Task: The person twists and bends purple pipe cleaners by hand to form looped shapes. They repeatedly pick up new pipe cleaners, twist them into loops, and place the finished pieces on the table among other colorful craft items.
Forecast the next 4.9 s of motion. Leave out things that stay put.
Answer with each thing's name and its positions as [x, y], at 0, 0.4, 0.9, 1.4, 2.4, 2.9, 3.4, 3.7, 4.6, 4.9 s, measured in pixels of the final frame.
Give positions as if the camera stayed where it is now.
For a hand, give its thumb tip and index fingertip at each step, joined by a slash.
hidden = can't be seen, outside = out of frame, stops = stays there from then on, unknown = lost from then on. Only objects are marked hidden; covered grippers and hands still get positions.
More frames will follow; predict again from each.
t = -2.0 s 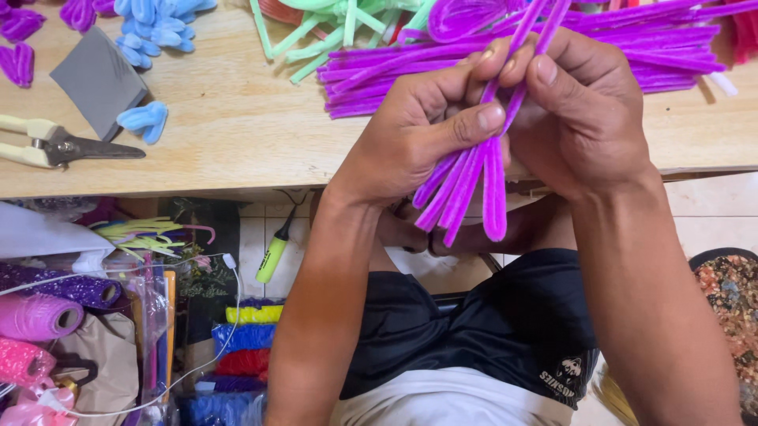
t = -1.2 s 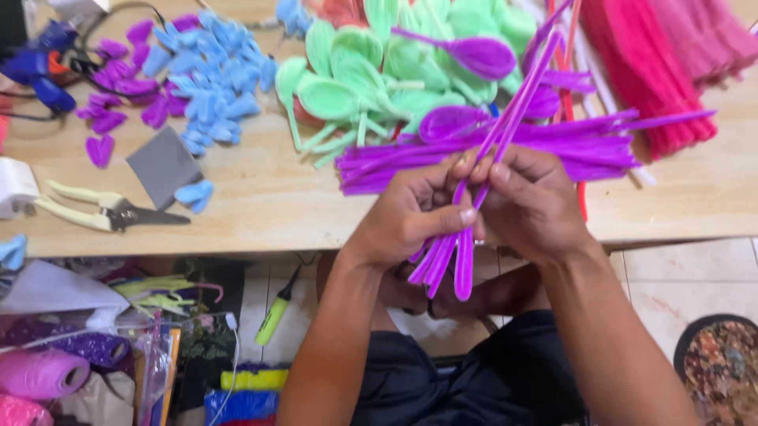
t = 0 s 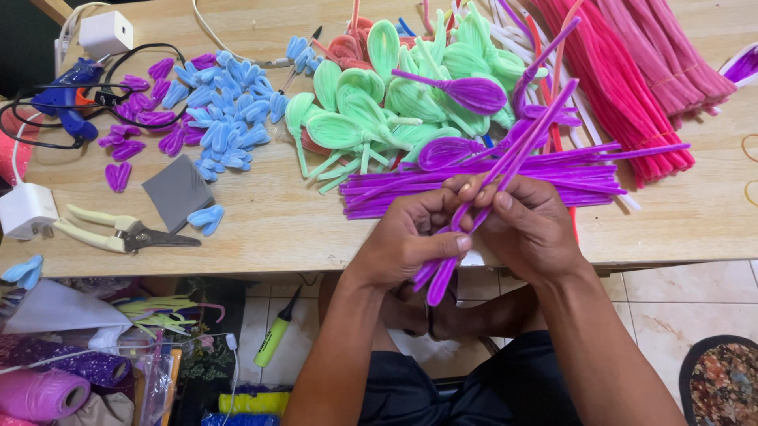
purple pipe cleaner loop bunch: [469, 222] [472, 220] [469, 206] [497, 185] [491, 200] [468, 206] [464, 217] [474, 200] [456, 223] [455, 221]
left hand: [473, 247]/[475, 218] [476, 251]/[486, 212] [449, 203]/[480, 195] [473, 219]/[472, 234] [468, 217]/[467, 235] [455, 213]/[458, 233] [461, 221]/[464, 239] [457, 220]/[472, 207] [466, 215]/[459, 229] [465, 208]/[463, 227]
right hand: [498, 191]/[479, 199] [498, 194]/[478, 202] [497, 193]/[478, 200] [509, 185]/[494, 192] [514, 188]/[499, 193] [475, 214]/[445, 192] [467, 221]/[468, 224] [476, 209]/[478, 224] [502, 197]/[492, 197] [490, 227]/[486, 224]

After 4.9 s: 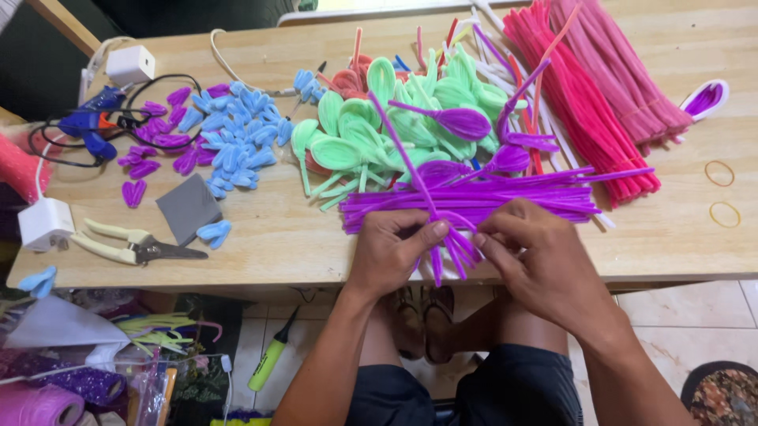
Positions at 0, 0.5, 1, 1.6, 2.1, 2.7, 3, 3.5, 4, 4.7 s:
purple pipe cleaner loop bunch: [445, 234] [442, 231] [446, 226] [440, 228] [442, 222] [452, 222] [460, 231] [455, 234] [456, 235] [488, 173]
left hand: [453, 221]/[452, 239] [446, 227]/[439, 248] [451, 220]/[442, 242] [445, 225]/[440, 232] [441, 232]/[444, 222] [446, 231]/[446, 222] [436, 234]/[443, 230] [452, 242]/[441, 256] [450, 228]/[445, 237] [446, 206]/[448, 194]
right hand: [477, 240]/[474, 237] [466, 233]/[460, 238] [460, 239]/[460, 257] [449, 241]/[458, 268] [450, 231]/[449, 253] [442, 241]/[443, 248] [463, 237]/[463, 268] [461, 237]/[468, 264] [459, 245]/[473, 268] [487, 176]/[469, 196]

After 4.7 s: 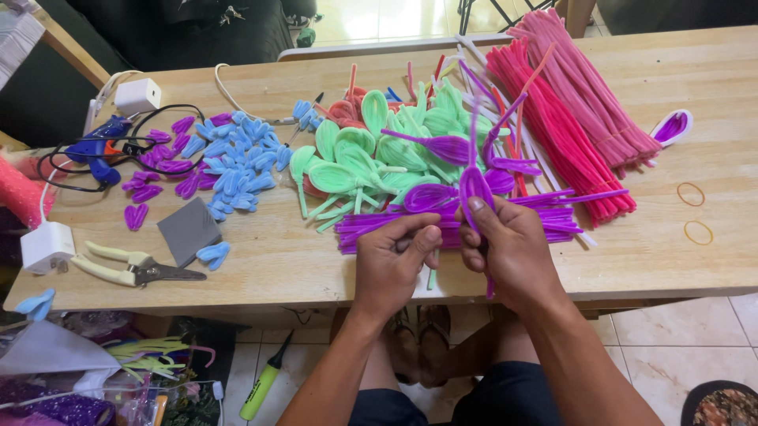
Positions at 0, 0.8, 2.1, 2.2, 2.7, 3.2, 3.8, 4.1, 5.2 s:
purple pipe cleaner loop bunch: [475, 196] [448, 237] [448, 261] [447, 271] [451, 242] [445, 257] [436, 254] [454, 259] [452, 259]
left hand: [437, 227]/[438, 216] [443, 229]/[443, 227] [432, 264]/[434, 261] [433, 269]/[432, 274] [447, 243]/[443, 229] [455, 243]/[448, 258] [431, 234]/[431, 233] [443, 252]/[436, 270] [445, 259]/[449, 269]
right hand: [474, 198]/[457, 217] [434, 255]/[439, 284] [454, 262]/[473, 294] [453, 270]/[477, 295] [448, 251]/[450, 282] [445, 264]/[454, 301] [450, 261]/[464, 286] [448, 270]/[475, 284] [476, 255]/[468, 253]

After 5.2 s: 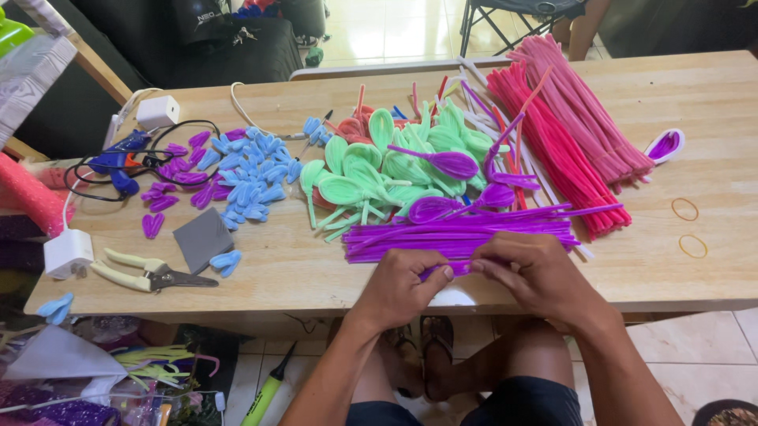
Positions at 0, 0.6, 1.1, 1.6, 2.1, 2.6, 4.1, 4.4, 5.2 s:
purple pipe cleaner loop bunch: [454, 269] [458, 272] [446, 268] [459, 283] [450, 266] [442, 272] [453, 292] [441, 271] [449, 275]
left hand: [447, 269]/[451, 278] [451, 273]/[451, 274] [443, 266]/[440, 275] [458, 281]/[463, 284] [447, 267]/[448, 269] [451, 269]/[450, 275] [456, 293]/[467, 285] [451, 271]/[444, 246] [458, 260]/[451, 255]
right hand: [477, 265]/[469, 263] [464, 301]/[463, 297] [455, 290]/[456, 286] [465, 265]/[458, 273] [459, 271]/[460, 270] [467, 265]/[456, 257] [466, 289]/[468, 306] [455, 298]/[437, 285] [446, 290]/[447, 298]

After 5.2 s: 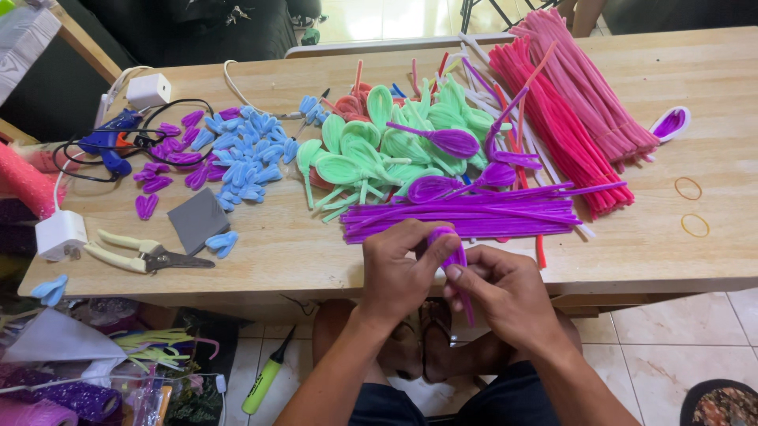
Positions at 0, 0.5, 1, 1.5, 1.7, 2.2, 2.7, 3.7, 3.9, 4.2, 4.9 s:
purple pipe cleaner loop bunch: [450, 253] [455, 239] [467, 132] stops
purple pipe cleaner: hidden hidden hidden [439, 216] [421, 230] [462, 269] [452, 261] [434, 232] [450, 247] [465, 265] [445, 272]
left hand: [459, 238]/[453, 233] [447, 231]/[449, 209] [430, 228]/[431, 221] [416, 218]/[422, 204] [398, 212]/[407, 203] [417, 222]/[424, 225] [454, 238]/[455, 229] [446, 246]/[449, 229] [461, 260]/[453, 276] [467, 278]/[463, 289] [438, 240]/[445, 245]
right hand: [447, 270]/[448, 279] [455, 257]/[448, 254] [483, 185]/[488, 169] [483, 237]/[473, 232] [469, 275]/[461, 254] [509, 248]/[496, 242] [459, 267]/[447, 251] [463, 284]/[455, 278] [468, 272]/[459, 254] [488, 237]/[481, 242] [447, 271]/[441, 270]

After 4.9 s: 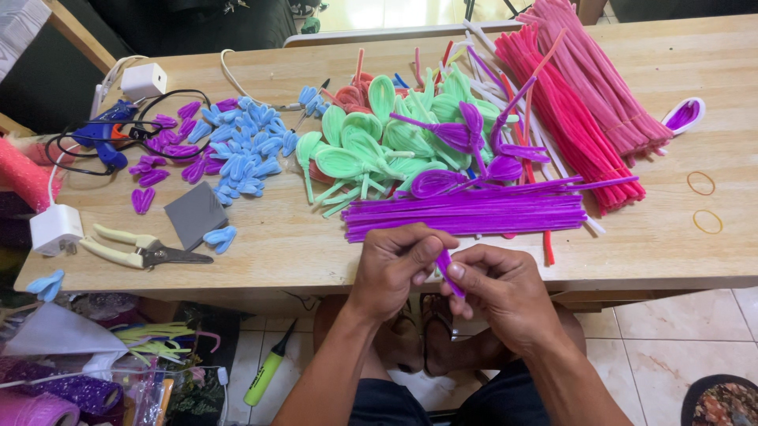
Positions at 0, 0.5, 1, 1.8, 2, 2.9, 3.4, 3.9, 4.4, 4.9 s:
purple pipe cleaner: [448, 270] [414, 257] [420, 253] [429, 245] [433, 252] [440, 274] [444, 287] [419, 255] [419, 275] [421, 262]
purple pipe cleaner: hidden hidden [443, 215] [471, 267] [462, 246] [433, 232] [480, 270] [460, 263] [456, 264] [473, 249]
left hand: [440, 237]/[448, 242] [411, 210]/[424, 232] [403, 206]/[417, 200] [461, 237]/[458, 232] [468, 239]/[462, 241] [440, 232]/[443, 242] [481, 289]/[475, 299] [452, 241]/[456, 242] [445, 245]/[459, 239] [417, 239]/[441, 209]
right hand: [449, 268]/[443, 267] [475, 205]/[472, 208] [473, 220]/[464, 222] [480, 256]/[473, 242] [470, 258]/[463, 245] [467, 282]/[445, 277] [480, 264]/[472, 246] [468, 266]/[462, 270] [463, 273]/[462, 277] [477, 254]/[473, 257]

